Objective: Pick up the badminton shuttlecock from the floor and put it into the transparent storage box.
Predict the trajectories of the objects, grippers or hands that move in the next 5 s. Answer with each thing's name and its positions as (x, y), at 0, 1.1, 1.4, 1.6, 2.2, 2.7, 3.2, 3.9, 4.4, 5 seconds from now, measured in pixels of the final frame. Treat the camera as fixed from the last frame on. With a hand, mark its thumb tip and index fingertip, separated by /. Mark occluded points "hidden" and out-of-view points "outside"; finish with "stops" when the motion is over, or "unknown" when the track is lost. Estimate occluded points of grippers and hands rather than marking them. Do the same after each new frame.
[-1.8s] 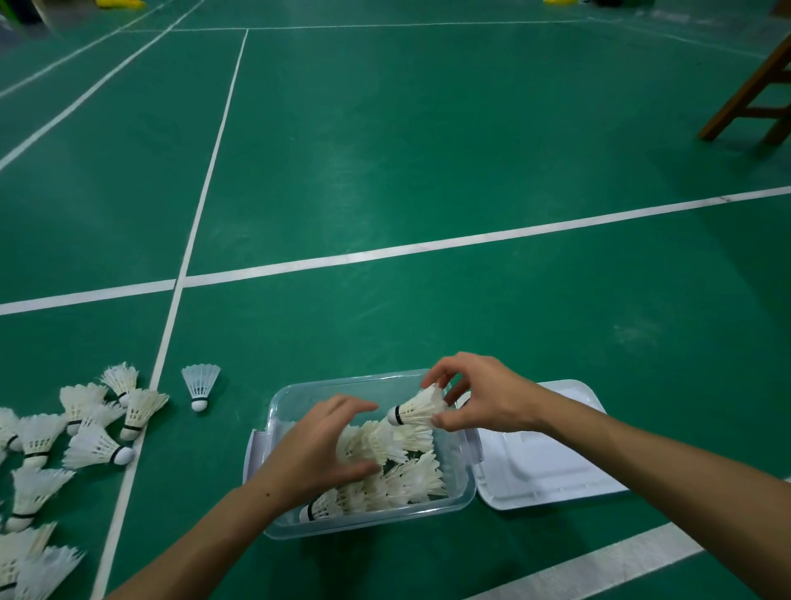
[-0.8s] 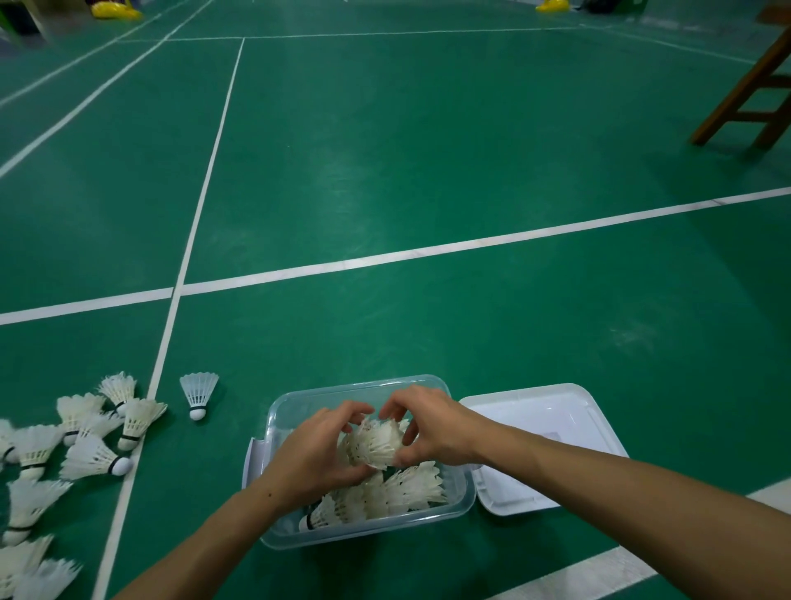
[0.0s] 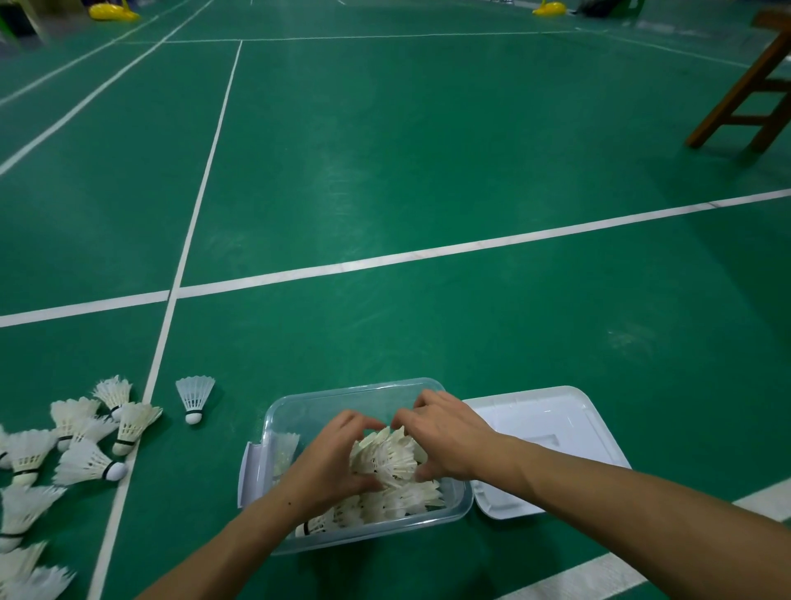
bluish-white shuttlecock: (194, 397) (194, 397) (194, 397) (194, 397) (194, 397) (194, 397) (179, 457) (285, 401) (428, 396) (458, 414)
cream feather shuttlecock: (135, 426) (135, 426) (135, 426) (135, 426) (135, 426) (135, 426) (127, 445) (235, 376) (349, 449) (385, 459)
white feather shuttlecock: (88, 464) (88, 464) (88, 464) (88, 464) (88, 464) (88, 464) (132, 467) (245, 425) (317, 502) (344, 502)
left hand: (383, 484)/(386, 428) (357, 475)/(350, 414) (261, 468)/(247, 410) (161, 473)/(147, 424) (81, 507)/(55, 482) (117, 456)/(89, 419) (138, 467)/(110, 424) (244, 388)/(238, 368) (359, 468)/(386, 398) (392, 483)/(429, 424)
right hand: (413, 473)/(398, 418) (401, 461)/(384, 398) (362, 428)/(358, 374) (296, 418)/(299, 366) (162, 431)/(177, 392) (153, 434)/(157, 385) (139, 443)/(144, 438) (244, 387)/(239, 368) (418, 402)/(411, 361) (452, 421)/(444, 384)

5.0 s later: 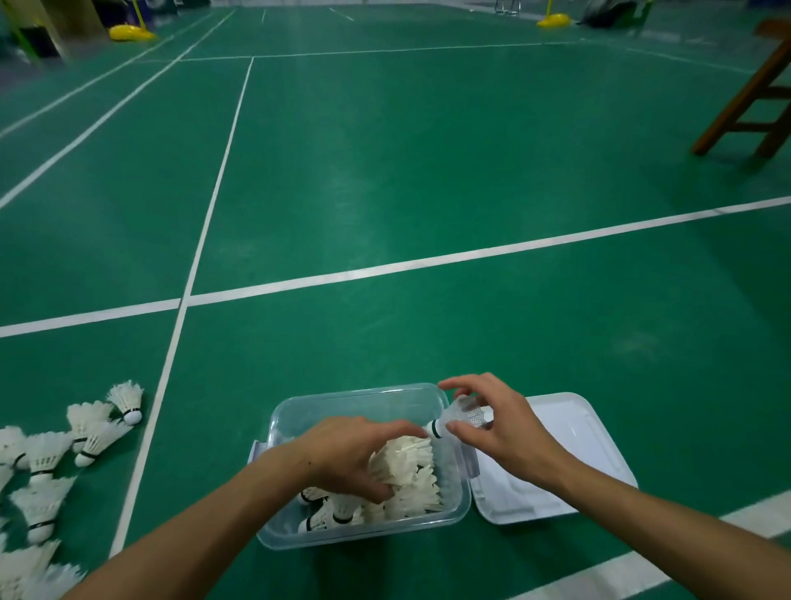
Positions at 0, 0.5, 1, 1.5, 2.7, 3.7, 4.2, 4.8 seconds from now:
bluish-white shuttlecock: (457, 419) (454, 430) (434, 433) (404, 436) (412, 445) hidden hidden hidden
cream feather shuttlecock: (386, 463) (395, 462) (371, 449) (355, 452) (372, 452) (349, 425) (343, 396) (331, 422)
white feather shuttlecock: (345, 504) (349, 497) (319, 499) (305, 504) (323, 500) (309, 491) (298, 446) (313, 442)
left hand: (392, 486)/(428, 428) (398, 486)/(429, 449) (370, 474)/(403, 432) (352, 473)/(393, 426) (368, 479)/(379, 434) (355, 455)/(352, 403) (327, 452)/(314, 364) (339, 458)/(332, 361)
right hand: (450, 425)/(442, 389) (451, 449)/(442, 417) (430, 445)/(416, 405) (396, 453)/(395, 409) (405, 470)/(395, 407) (337, 457)/(343, 401) (330, 404)/(343, 369) (310, 430)/(320, 398)

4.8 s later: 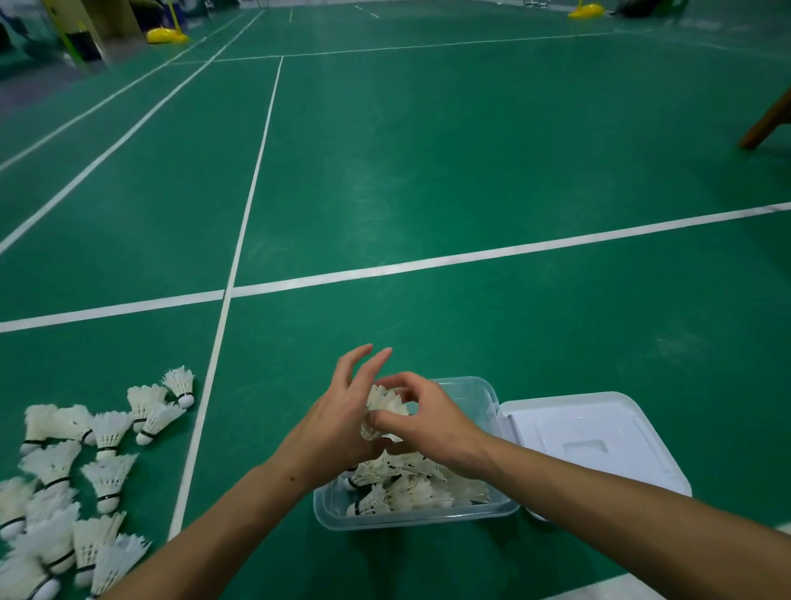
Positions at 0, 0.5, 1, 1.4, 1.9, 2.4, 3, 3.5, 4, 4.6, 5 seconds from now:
cream feather shuttlecock: (386, 409) (401, 411) (406, 410) (396, 428) (391, 483) (391, 484) (394, 482) (388, 483) (389, 478) hidden hidden
white feather shuttlecock: (370, 428) (384, 426) (379, 418) (370, 435) (370, 488) (369, 488) (371, 489) (367, 489) (367, 482) hidden hidden
left hand: (395, 445)/(389, 350) (415, 447)/(401, 359) (383, 439)/(371, 394) (370, 457)/(375, 417) (369, 500)/(376, 460) (358, 503)/(367, 464) (368, 496)/(366, 463) (365, 505)/(363, 466) (369, 495)/(365, 460) (250, 481)/(233, 426) (92, 574)/(62, 526)
right hand: (370, 416)/(376, 386) (389, 419)/(395, 390) (403, 414)/(411, 391) (399, 451)/(401, 390) (410, 498)/(392, 452) (406, 500)/(395, 455) (402, 501)/(393, 452) (402, 496)/(395, 453) (406, 476)/(398, 447) (309, 457)/(308, 408) (121, 517)/(132, 460)

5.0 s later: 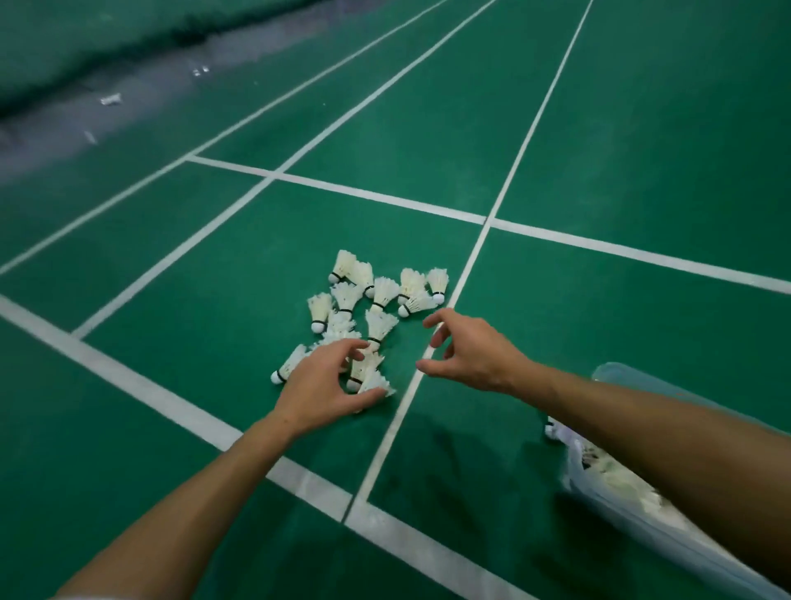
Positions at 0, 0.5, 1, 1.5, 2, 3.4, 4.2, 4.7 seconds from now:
white feather shuttlecock: (376, 386) (361, 391) (363, 391) (399, 401) (635, 455) (678, 455) (667, 464) (677, 465)
cream feather shuttlecock: (362, 369) (362, 369) (355, 374) (383, 377) (629, 400) (676, 414) (685, 436) (659, 423)
cream feather shuttlecock: (316, 394) (299, 391) (321, 401) (333, 392) (643, 386) (702, 411) (701, 426) (676, 421)
left hand: (387, 392)/(370, 346) (323, 408)/(306, 372) (324, 420)/(327, 388) (335, 410)/(343, 370) (633, 445)/(616, 332) (666, 449)/(640, 391) (677, 462)/(644, 408) (652, 455)/(622, 400)
right hand: (414, 364)/(424, 327) (349, 402)/(363, 345) (358, 401)/(370, 357) (395, 393)/(399, 391) (634, 439)/(642, 432) (700, 480)/(709, 439) (664, 459)/(663, 401) (708, 486)/(721, 510)

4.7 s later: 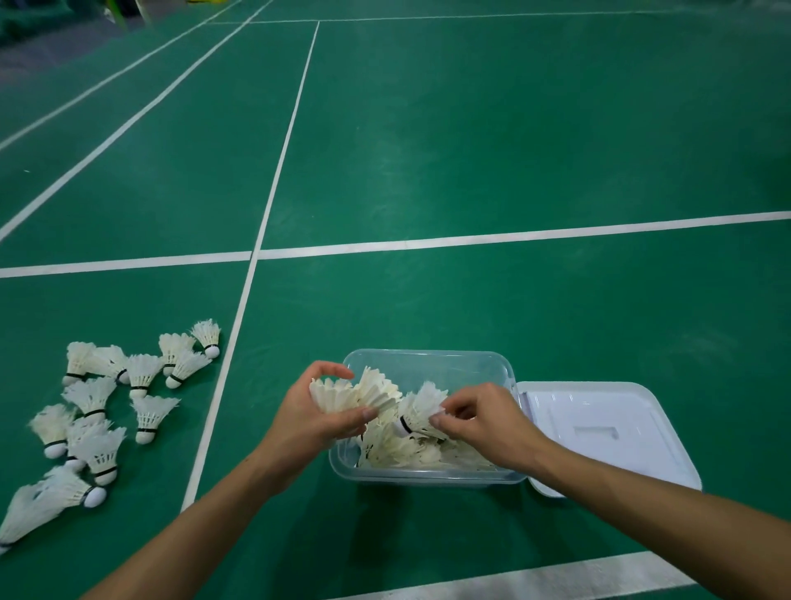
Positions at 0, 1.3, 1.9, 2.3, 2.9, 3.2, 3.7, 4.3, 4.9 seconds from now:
cream feather shuttlecock: (374, 391) (399, 404) (442, 409) (431, 442) (427, 446) (433, 447) hidden hidden hidden
cream feather shuttlecock: (334, 397) (364, 402) (356, 401) (357, 413) (361, 419) (377, 410) (409, 400) (475, 438) (457, 447)
left hand: (376, 420)/(352, 383) (404, 430)/(377, 378) (389, 429)/(369, 375) (386, 435)/(370, 384) (381, 439)/(382, 387) (399, 427)/(392, 350) (429, 441)/(412, 350) (431, 465)/(422, 407) (435, 475)/(432, 413)
right hand: (433, 418)/(448, 431) (437, 408)/(432, 386) (458, 427)/(454, 385) (440, 465)/(431, 418) (441, 461)/(431, 414) (422, 417)/(419, 381) (412, 410)/(407, 370) (476, 458)/(469, 405) (463, 462)/(455, 416)

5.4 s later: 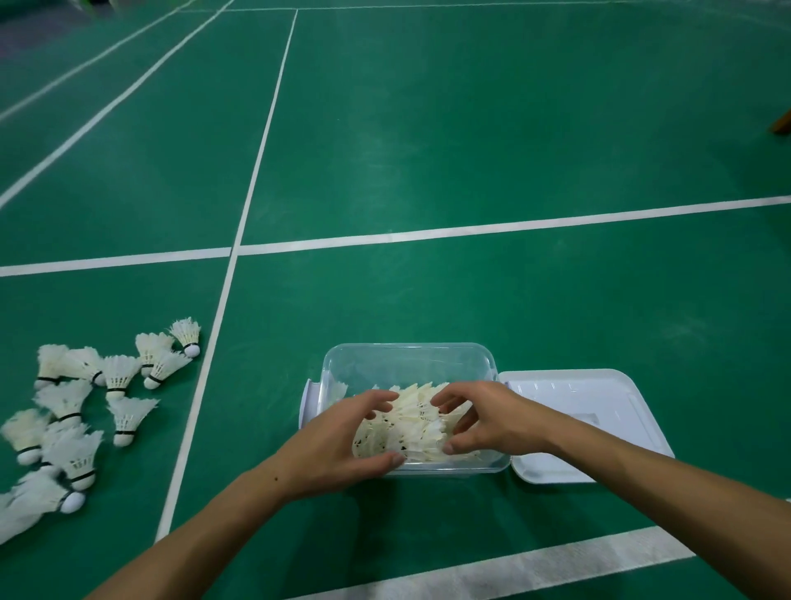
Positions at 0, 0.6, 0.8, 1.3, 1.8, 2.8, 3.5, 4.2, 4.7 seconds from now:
white feather shuttlecock: (129, 418) (129, 418) (129, 418) (116, 418) (124, 436) (440, 351) (482, 403) (452, 424) (454, 429)
white feather shuttlecock: (77, 458) (77, 458) (77, 458) (77, 458) (80, 474) (406, 359) hidden hidden hidden
white feather shuttlecock: (51, 494) (51, 494) (46, 492) (34, 489) (81, 511) hidden hidden hidden hidden
left hand: (402, 458)/(399, 395) (162, 410)/(147, 383) (122, 423)/(95, 403) (77, 480)/(33, 451) (94, 491)/(67, 449) (418, 379)/(418, 309) (399, 434)/(455, 405) (382, 444)/(436, 418) (384, 445)/(437, 416)
right hand: (443, 447)/(434, 400) (247, 379)/(257, 342) (166, 399)/(182, 363) (96, 451)/(91, 401) (87, 468)/(99, 463) (449, 377)/(438, 310) (502, 422)/(493, 384) (461, 446)/(462, 404) (453, 451)/(450, 405)

